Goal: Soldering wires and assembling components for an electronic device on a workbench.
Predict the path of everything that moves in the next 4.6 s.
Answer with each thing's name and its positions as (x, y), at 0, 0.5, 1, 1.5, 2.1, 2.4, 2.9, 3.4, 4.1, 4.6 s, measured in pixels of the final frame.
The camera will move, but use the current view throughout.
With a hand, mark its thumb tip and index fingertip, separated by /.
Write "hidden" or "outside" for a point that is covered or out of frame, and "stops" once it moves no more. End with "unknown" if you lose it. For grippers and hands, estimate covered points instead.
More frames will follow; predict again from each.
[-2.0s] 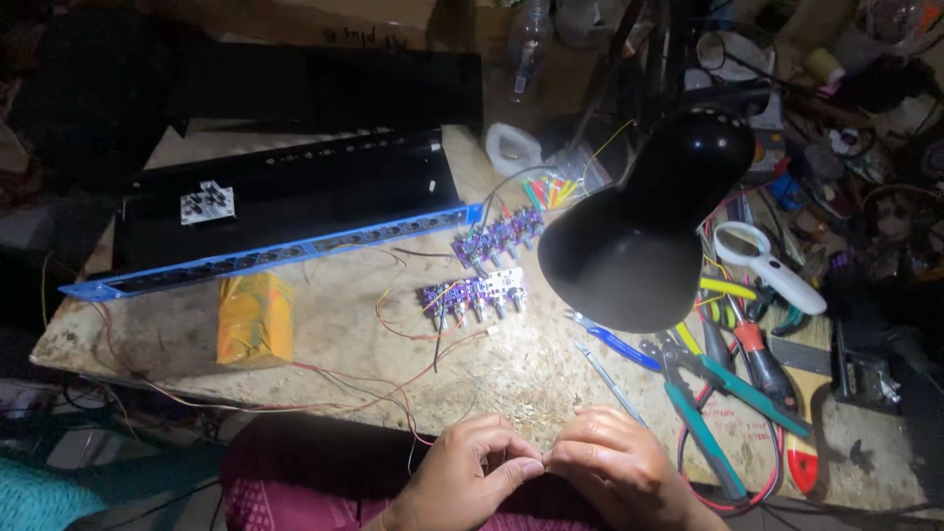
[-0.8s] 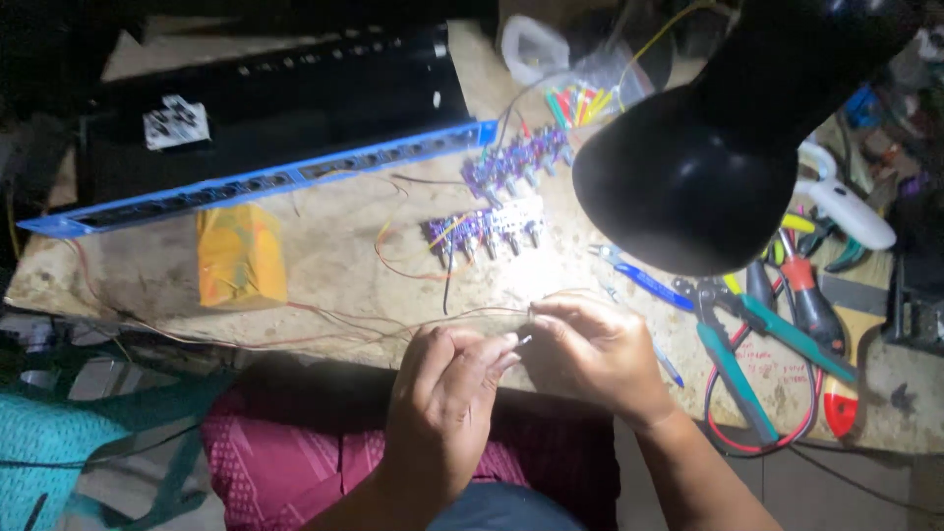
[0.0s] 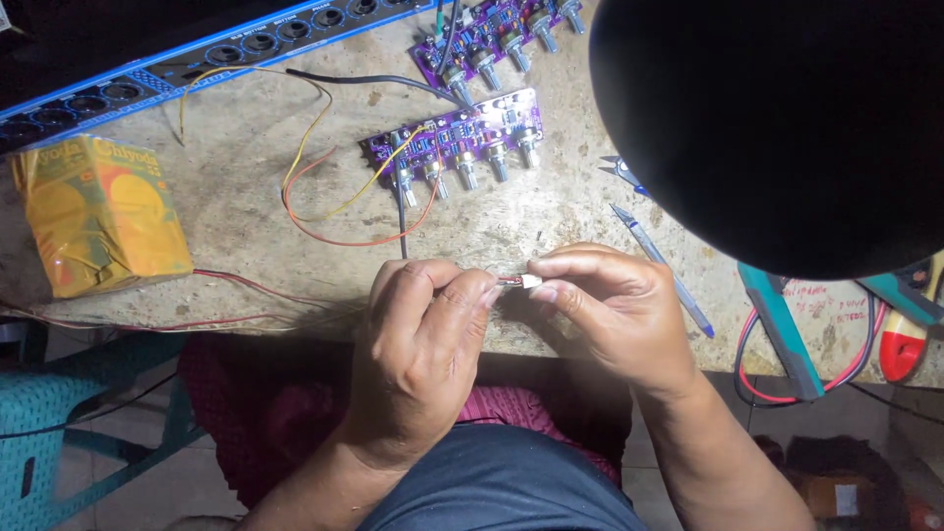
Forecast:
thin wires with white connector: (509, 282) (511, 286) (513, 288) (520, 286) (527, 286) (530, 285) (530, 285) (525, 281) (531, 289) (523, 289)
left hand: (481, 291)/(488, 276) (490, 295)/(495, 282) (494, 295)/(499, 291) (498, 297)/(504, 286) (510, 294)/(508, 294) (515, 294)/(515, 288) (515, 296)/(515, 301) (515, 300)/(525, 289) (515, 302)/(470, 312) (519, 306)/(509, 270)

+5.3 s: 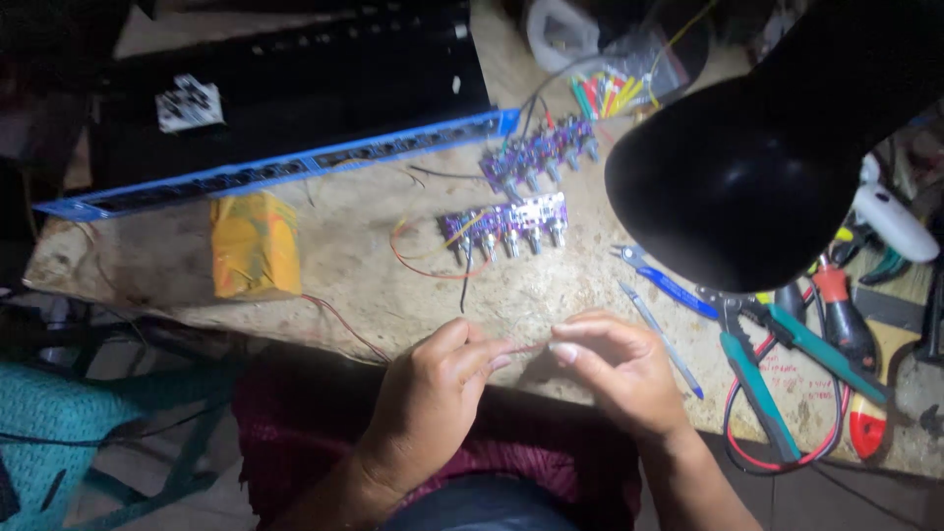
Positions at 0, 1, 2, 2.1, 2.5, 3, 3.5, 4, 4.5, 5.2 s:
yellow tape-wrapped transformer box: (255, 246) (255, 246) (255, 246) (258, 258) (233, 285) (333, 313) (286, 318) (300, 358) stops
thin wires with white connector: (528, 348) (230, 336) outside outside outside outside (44, 372) (74, 292) (302, 327) (448, 416)
left hand: (497, 361)/(513, 350) (168, 336)/(194, 299) outside outside outside outside outside outside (239, 321)/(292, 314) (449, 417)/(459, 402)
right hand: (558, 353)/(553, 336) (266, 365)/(277, 335) (296, 311)/(303, 308) (337, 276)/(329, 294) (399, 331)/(377, 323) (396, 332)/(405, 337) (268, 385)/(256, 345) (377, 334)/(355, 327) (355, 383)/(362, 375) (457, 443)/(453, 421)

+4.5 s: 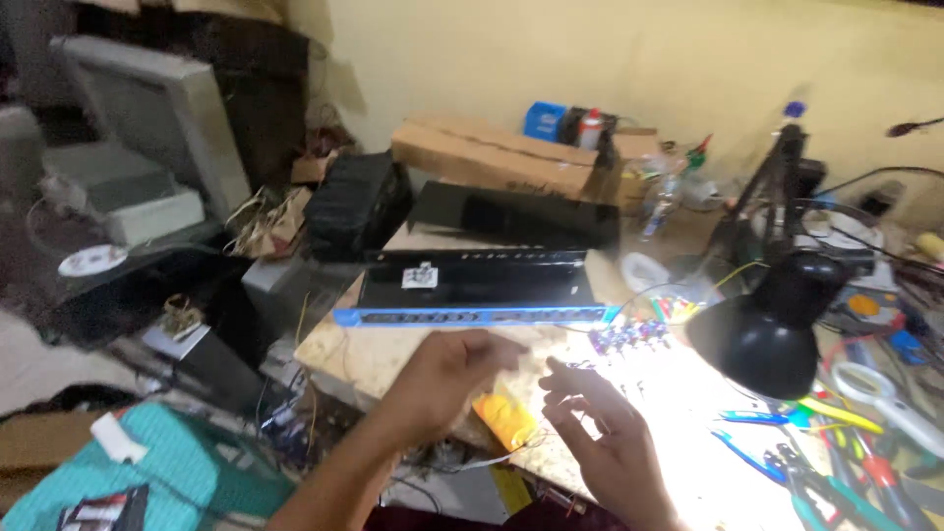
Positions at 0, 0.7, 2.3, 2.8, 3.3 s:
thin wires with white connector: (531, 369) (579, 479) (541, 333) (507, 323) (524, 319)
black desk lamp: (767, 327) (767, 327) (767, 327) (767, 327) (697, 270)
left hand: (515, 352)/(527, 362) (577, 485)/(582, 481) (505, 297)/(506, 308) (481, 308)/(478, 309) (513, 353)/(508, 352)
right hand: (552, 406)/(547, 412) (589, 494)/(587, 475) (627, 393)/(612, 383) (744, 390)/(850, 344) (704, 229)/(776, 238)

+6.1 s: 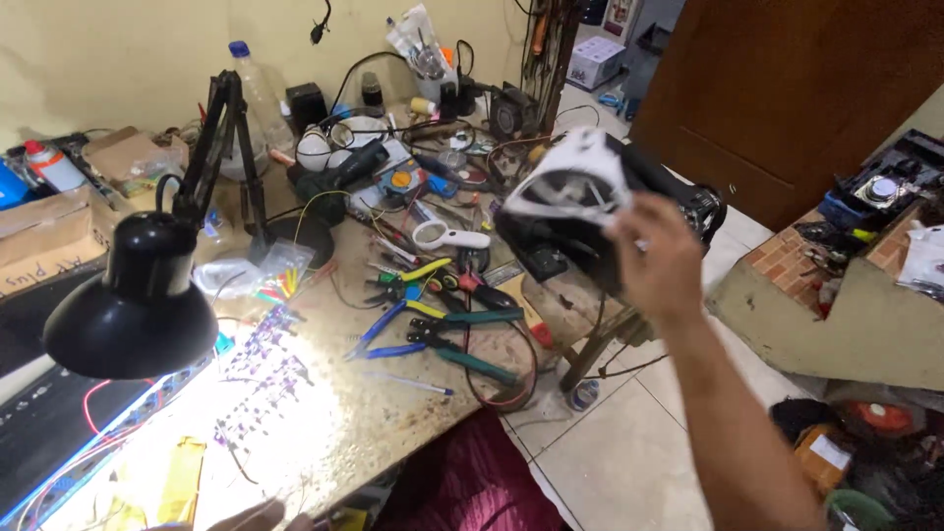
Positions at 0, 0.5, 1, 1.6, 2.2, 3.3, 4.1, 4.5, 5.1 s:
yellow tape-wrapped transformer box: (180, 484) (180, 484) (180, 484) (149, 511) outside outside stops
thin wires with white connector: hidden (63, 458) (81, 470) (102, 435) (43, 505) outside outside outside (25, 504)
purple circuit board with knobs: (263, 406) (263, 406) (263, 406) (262, 403) (298, 408) (334, 372) (352, 335) (282, 358) (282, 358)
black and white fume extractor fan: (575, 207) (553, 224) (534, 240) (485, 249) stops

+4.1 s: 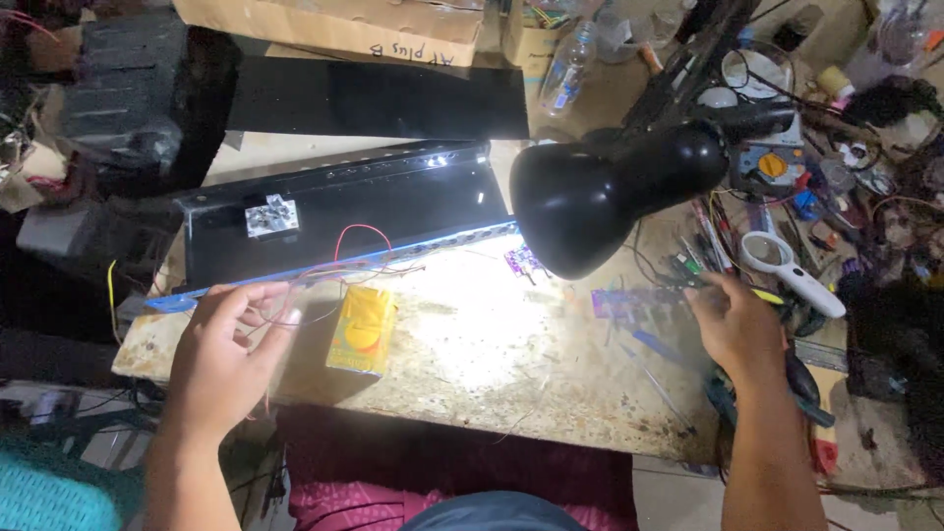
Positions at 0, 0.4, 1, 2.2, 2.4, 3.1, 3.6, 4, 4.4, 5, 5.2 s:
thin wires with white connector: (332, 273) (341, 268) (372, 270) (268, 265) (275, 264) (286, 264) (301, 293) (298, 275) (320, 282) (305, 277) (305, 274)
purple circuit board with knobs: (643, 304) (625, 309) (625, 309) (625, 309) (652, 309) (512, 354) (409, 386) (424, 422) (405, 415) (388, 417) (380, 426)
left hand: (290, 322)/(284, 293) (325, 312)/(310, 250) (358, 294)/(367, 283) (198, 280)/(219, 270) (212, 280)/(227, 269) (254, 280)/(253, 260) (445, 425)/(409, 439) (430, 379)/(406, 365) (403, 326)/(412, 335) (386, 305)/(382, 307) (392, 309)/(386, 303)
right hand: (691, 292)/(695, 282) (613, 281)/(607, 270) (589, 259)/(590, 244) (671, 280)/(645, 248) (658, 321)/(649, 257) (524, 338)/(508, 319) (455, 346)/(447, 358) (464, 383)/(454, 374) (456, 362)/(451, 347) (458, 364)/(443, 324) (428, 345)/(429, 305)

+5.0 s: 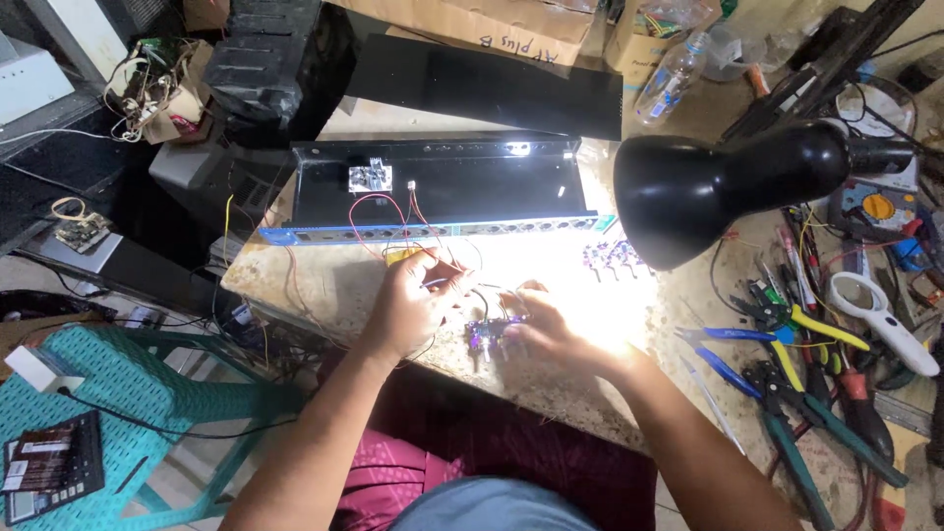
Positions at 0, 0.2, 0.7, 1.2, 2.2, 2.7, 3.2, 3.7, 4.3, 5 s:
yellow tape-wrapped transformer box: (401, 263) (401, 263) (401, 263) (396, 296) (333, 381) (343, 398) (360, 335) (387, 280) (376, 283) (376, 283)
thin wires with white connector: (401, 233) (402, 231) (393, 223) (405, 236) (361, 295) (399, 312) (412, 272) (435, 249) (445, 256) (445, 256)
purple circuit board with knobs: (504, 335) (511, 330) (511, 330) (511, 330) (511, 330) (511, 330) (511, 330) (511, 330) (511, 330) (578, 316)
left hand: (470, 271)/(465, 272) (474, 275)/(469, 269) (432, 274)/(416, 232) (402, 328)/(369, 284) (301, 357)/(332, 303) (325, 377)/(380, 308) (348, 354)/(347, 277) (375, 313)/(365, 261) (395, 338)/(370, 326) (558, 396)/(550, 339)
right hand: (519, 344)/(510, 305) (492, 322)/(498, 286) (501, 289)/(510, 276) (514, 277)/(512, 266) (494, 376)/(502, 312) (421, 317)/(423, 274) (493, 285)/(478, 279) (549, 303)/(541, 295) (558, 318)/(550, 306) (590, 363)/(585, 349)

